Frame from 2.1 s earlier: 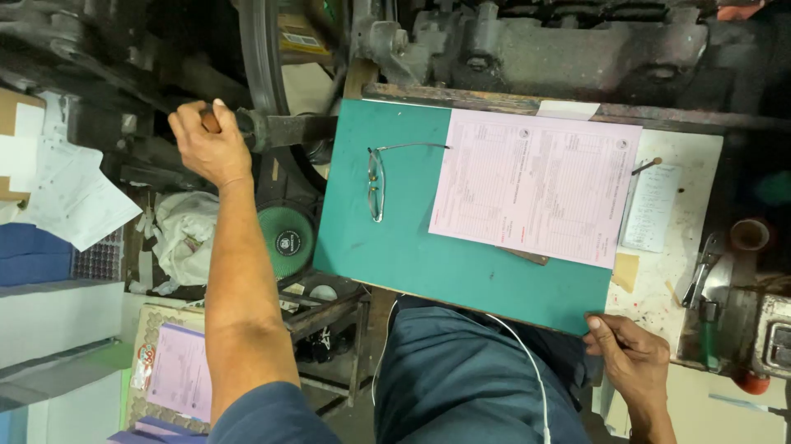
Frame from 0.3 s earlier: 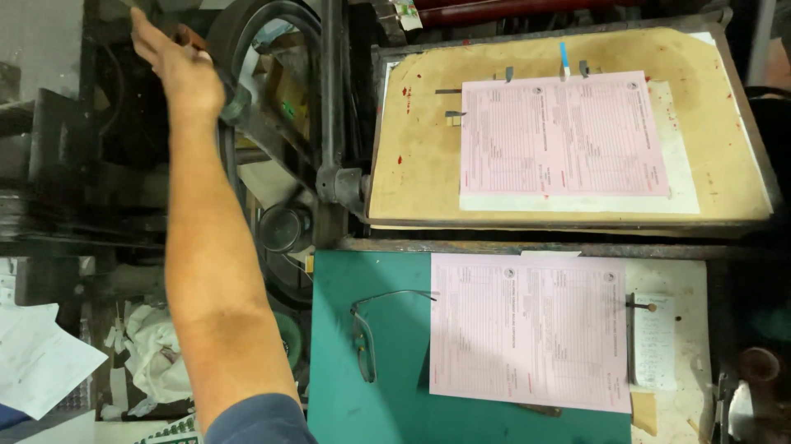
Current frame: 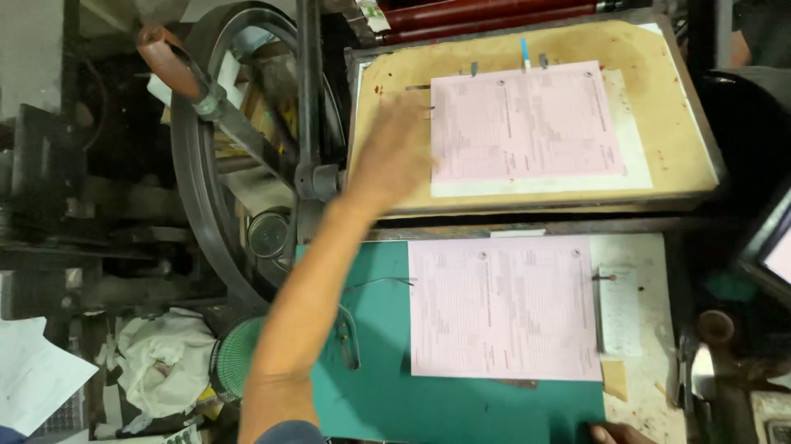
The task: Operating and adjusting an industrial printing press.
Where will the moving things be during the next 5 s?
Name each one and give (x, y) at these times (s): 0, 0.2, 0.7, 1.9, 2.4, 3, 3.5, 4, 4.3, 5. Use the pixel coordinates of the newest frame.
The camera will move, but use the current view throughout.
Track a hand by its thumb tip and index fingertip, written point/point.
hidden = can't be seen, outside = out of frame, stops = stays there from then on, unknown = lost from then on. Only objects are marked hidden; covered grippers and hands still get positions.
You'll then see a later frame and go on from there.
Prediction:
pink printed form sheet: (524, 125) (529, 137) (570, 307) (563, 346) (550, 353) (531, 366) (495, 404) (492, 381) (495, 373) (497, 375)
left hand: (430, 156)/(408, 97) (497, 230)/(477, 164) (535, 398)/(543, 376) (519, 440)/outside outside outside outside (386, 390)/(388, 383) stops
right hand: (598, 427)/(600, 425) (597, 443)/(597, 439) outside outside outside outside outside/(629, 443) (616, 437)/(610, 427) stops

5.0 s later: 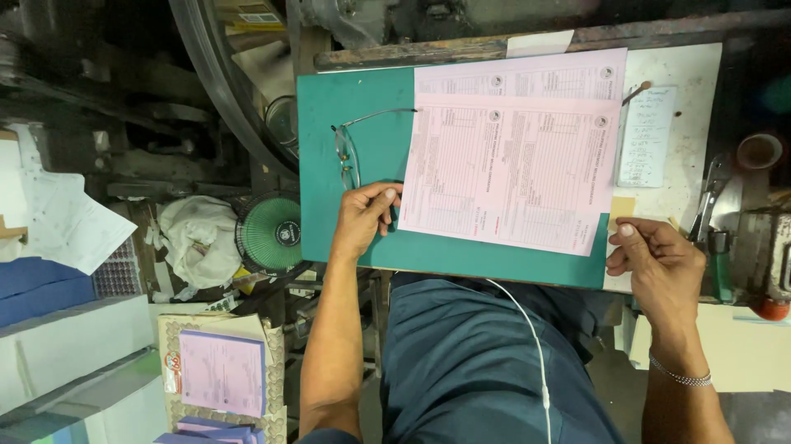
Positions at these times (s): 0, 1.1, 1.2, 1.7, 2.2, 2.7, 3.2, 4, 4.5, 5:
right hand: (624, 226)/(620, 223) (621, 227)/(616, 224) (620, 227)/(615, 224) (615, 226)/(611, 225) (621, 234)/(619, 233) (608, 243)/(604, 242) stops

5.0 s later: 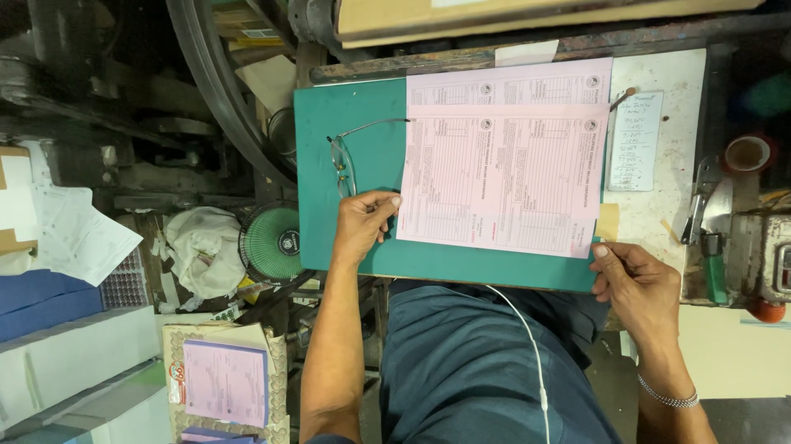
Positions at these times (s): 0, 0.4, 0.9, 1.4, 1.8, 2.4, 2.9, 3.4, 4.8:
right hand: (599, 248)/(596, 251) (598, 248)/(595, 250) (598, 249)/(596, 252) (599, 249)/(596, 251) (598, 250)/(596, 249) (600, 251)/(596, 251) (603, 251)/(599, 252) (611, 250)/(606, 250) (635, 247)/(636, 243)

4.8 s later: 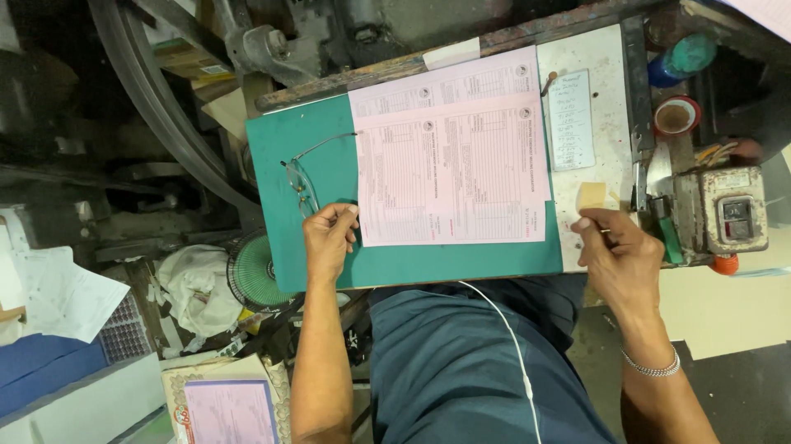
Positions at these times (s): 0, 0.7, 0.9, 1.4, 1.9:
pink printed form sheet: (451, 175) (452, 180) (453, 184) (454, 176) (446, 140)
left hand: (354, 209)/(358, 211) (359, 210)/(360, 214) (360, 213)/(361, 221) (360, 212)/(361, 219) (354, 188)/(356, 193)
right hand: (581, 220)/(582, 216) (552, 226)/(552, 218) (550, 223)/(547, 219) (566, 198)/(558, 204) (565, 177)/(565, 158)

